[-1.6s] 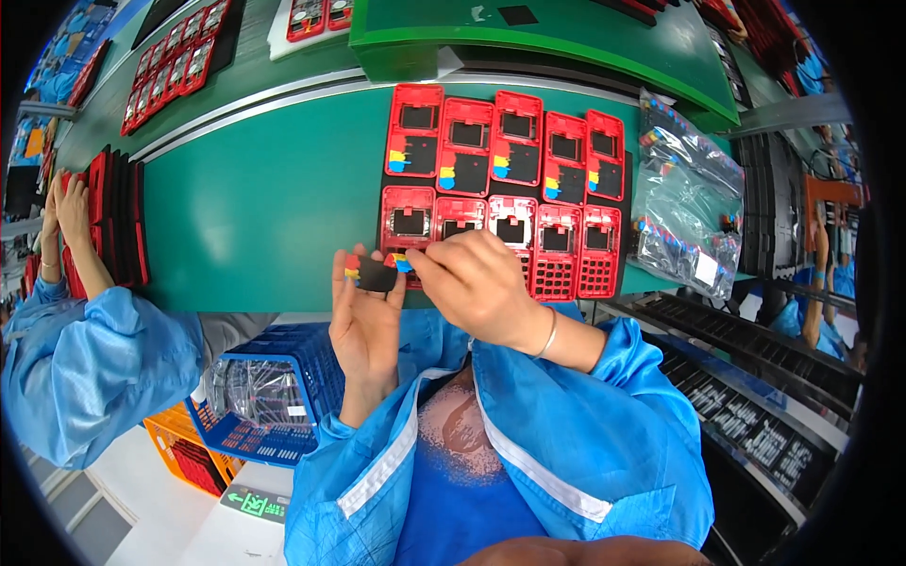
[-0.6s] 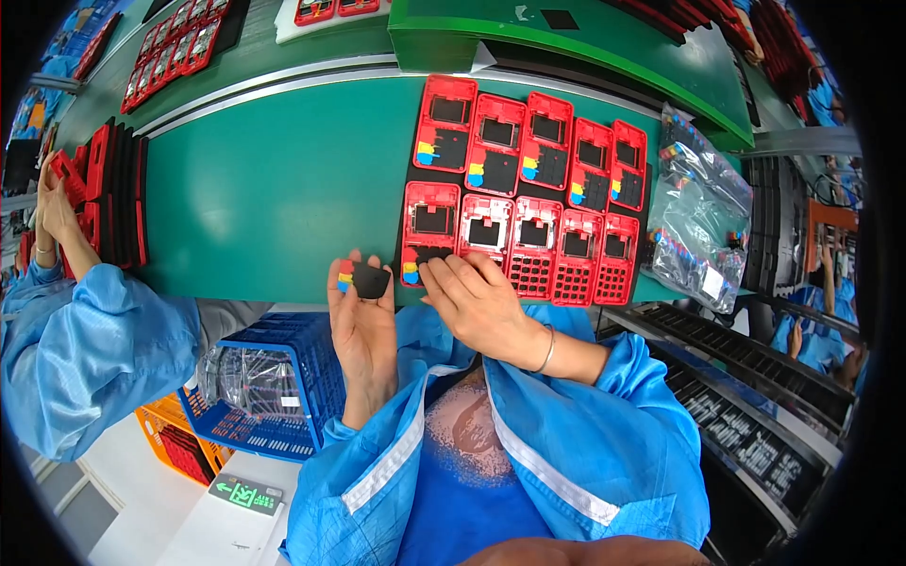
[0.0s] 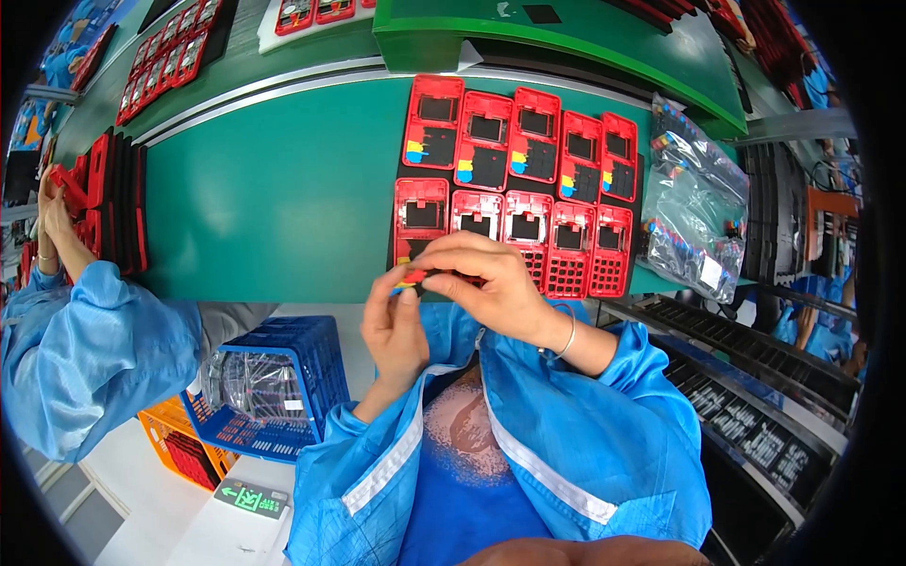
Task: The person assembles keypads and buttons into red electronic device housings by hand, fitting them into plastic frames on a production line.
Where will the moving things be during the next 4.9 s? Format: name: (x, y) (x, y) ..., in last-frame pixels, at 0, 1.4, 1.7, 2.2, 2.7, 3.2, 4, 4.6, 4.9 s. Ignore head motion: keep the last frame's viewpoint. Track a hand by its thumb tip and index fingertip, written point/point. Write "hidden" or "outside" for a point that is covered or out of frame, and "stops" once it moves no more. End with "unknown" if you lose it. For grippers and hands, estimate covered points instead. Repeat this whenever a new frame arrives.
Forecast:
black keypad with colored buttons: (411, 277) (469, 267) (469, 263) (473, 262) (469, 260) (483, 259) stops
black keypad with colored buttons: hidden hidden (667, 159) (695, 199) (622, 258) (530, 283) (530, 276) (518, 263) (542, 250)
black keypad with colored buttons: hidden hidden hidden (694, 190) (606, 247) (525, 262) (457, 274) stops
left hand: (400, 293)/(381, 258) (446, 289)/(467, 261) (453, 285)/(465, 253) (451, 287)/(473, 256) (446, 288)/(475, 255) (498, 277)/(504, 235) (438, 284)/(435, 250) stops
right hand: (431, 281)/(424, 258) (665, 174)/(667, 174) (654, 163)/(665, 152) (688, 192)/(697, 175) (607, 264)/(614, 236) (525, 294)/(524, 240) (533, 282)/(534, 265) (518, 268)/(507, 245) (547, 255)/(536, 228)

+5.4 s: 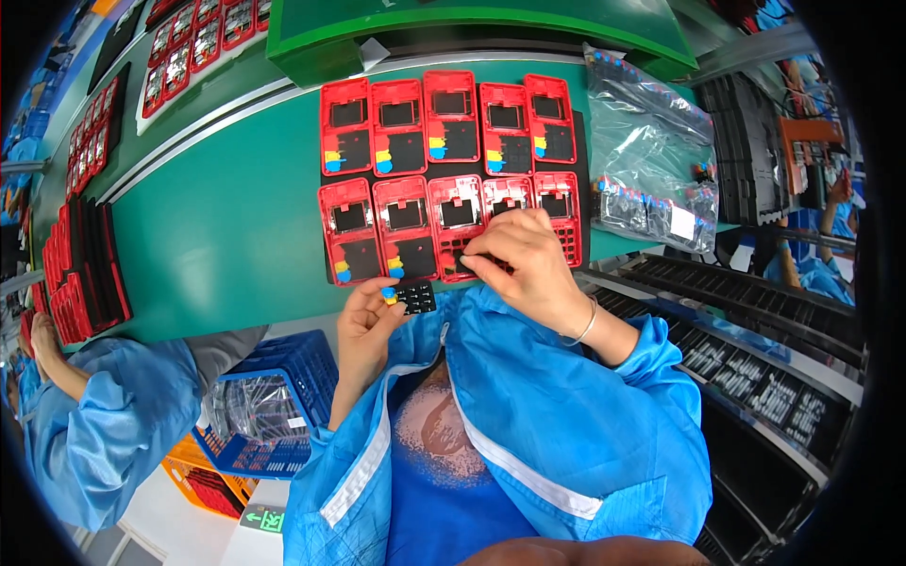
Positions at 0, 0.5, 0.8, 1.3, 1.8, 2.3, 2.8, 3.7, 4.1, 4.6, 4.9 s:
black keypad with colored buttons: (411, 297) (410, 294) (410, 294) (417, 292) (519, 229) (513, 262) (515, 253) stops
black keypad with colored buttons: hidden hidden hidden hidden hidden hidden hidden (597, 230) (577, 230) (559, 247) (559, 247)
left hand: (399, 309)/(391, 277) (400, 305)/(391, 274) (398, 305)/(391, 274) (406, 305)/(398, 271) (472, 285)/(479, 249) (464, 286)/(472, 250) (500, 278)/(519, 244) (508, 278)/(523, 246) (506, 283)/(521, 249) (501, 276)/(517, 245) (505, 264)/(511, 237)
right hand: (470, 264)/(471, 253) (472, 260)/(475, 249) (467, 252)/(470, 243) (473, 250)/(466, 233) (534, 255)/(529, 238) (523, 285)/(513, 268) (693, 168)/(694, 170) (598, 227)/(600, 198) (583, 246)/(582, 198) (569, 273)/(558, 253) (573, 272)/(564, 252)

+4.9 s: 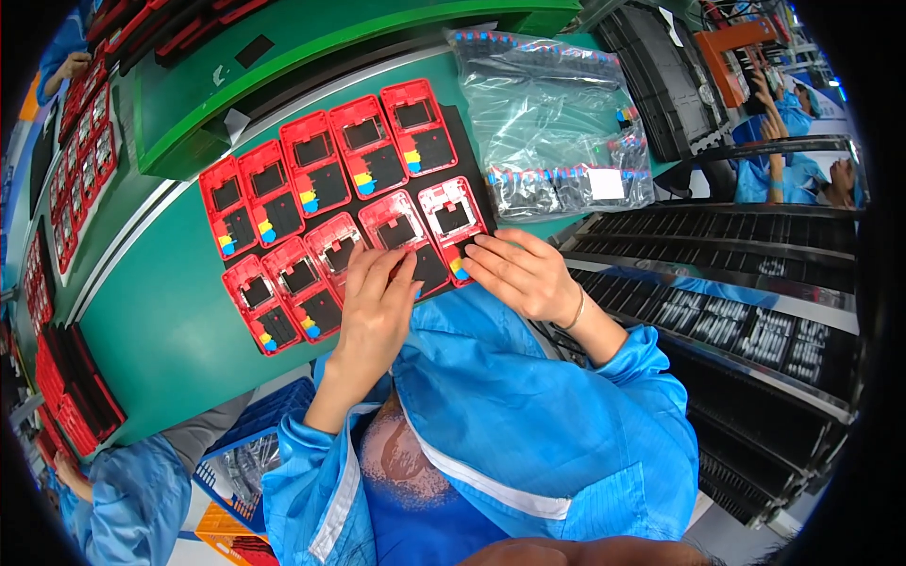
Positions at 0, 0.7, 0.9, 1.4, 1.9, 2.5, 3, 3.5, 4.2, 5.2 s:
left hand: (417, 288)/(412, 262) (412, 279)/(407, 251) (409, 277)/(408, 247) (404, 277)/(413, 257) (409, 313)/(400, 279) (434, 310)/(426, 263) (438, 300)/(433, 256) (440, 304)/(431, 257) (402, 193)/(391, 157) (411, 207)/(391, 164)
right hand: (490, 277)/(471, 261) (492, 276)/(478, 259) (495, 271)/(482, 253) (473, 277)/(457, 259) (427, 282)/(410, 257) (467, 277)/(457, 259) (475, 280)/(464, 259) (485, 278)/(475, 256) (439, 169)/(433, 152) (435, 180)/(426, 164)

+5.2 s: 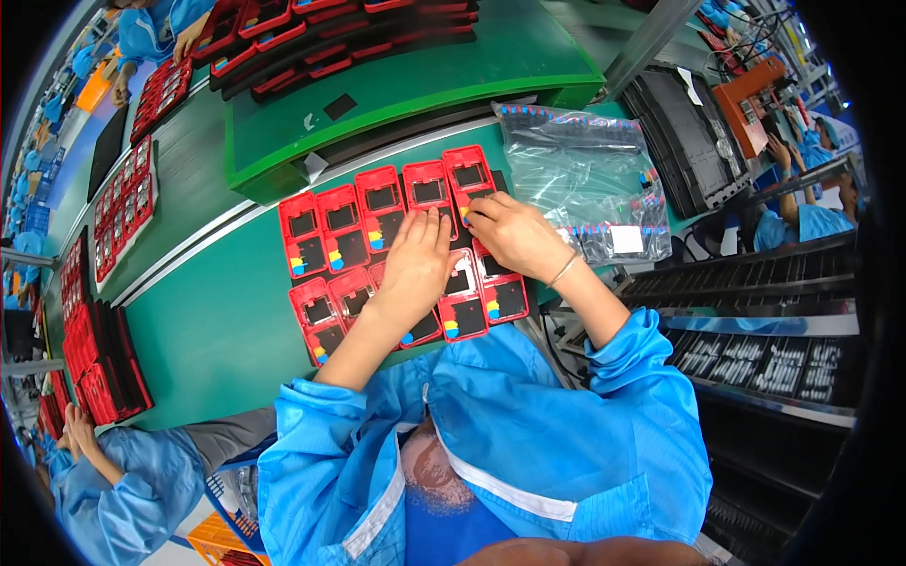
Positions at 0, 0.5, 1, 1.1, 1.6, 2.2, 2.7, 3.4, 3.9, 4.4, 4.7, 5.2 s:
left hand: (459, 256)/(445, 218) (443, 265)/(423, 221) (406, 272)/(391, 231) (403, 271)/(388, 231) (409, 266)/(392, 222) (408, 257)/(394, 219) (406, 253)/(390, 220) (359, 282)/(350, 248) (360, 291)/(352, 246) (329, 286)/(313, 251) (329, 283)/(314, 247) (347, 348)/(323, 304)
right hand: (481, 234)/(474, 220) (483, 221)/(482, 206) (488, 227)/(478, 209) (476, 228)/(465, 207) (419, 244)/(405, 227) (424, 235)/(405, 212) (418, 237)/(403, 215) (384, 258)/(377, 248) (378, 268)/(375, 258) (341, 260)/(334, 252) (345, 266)/(332, 251) (380, 327)/(348, 311)

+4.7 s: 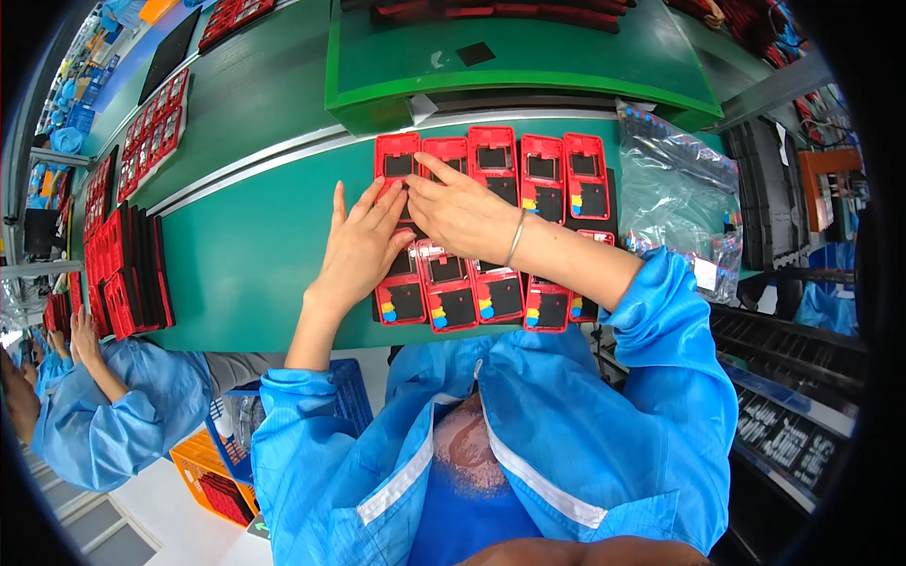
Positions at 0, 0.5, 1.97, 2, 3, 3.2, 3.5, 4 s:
red phone housing: (548, 289) (548, 289) (538, 275) stops
left hand: (410, 235)/(401, 193) (412, 309)/(400, 257) (501, 325)/(506, 286) (501, 324)/(507, 286) (428, 324)/(416, 291) (429, 325)/(415, 291) (427, 321)/(411, 288) (446, 325)/(451, 304)
right hand: (433, 222)/(421, 202) (460, 298)/(430, 273) (515, 336)/(527, 294) (514, 335)/(527, 294) (556, 322)/(577, 287) (559, 322)/(575, 290) (563, 320)/(573, 297) (528, 323)/(529, 309)

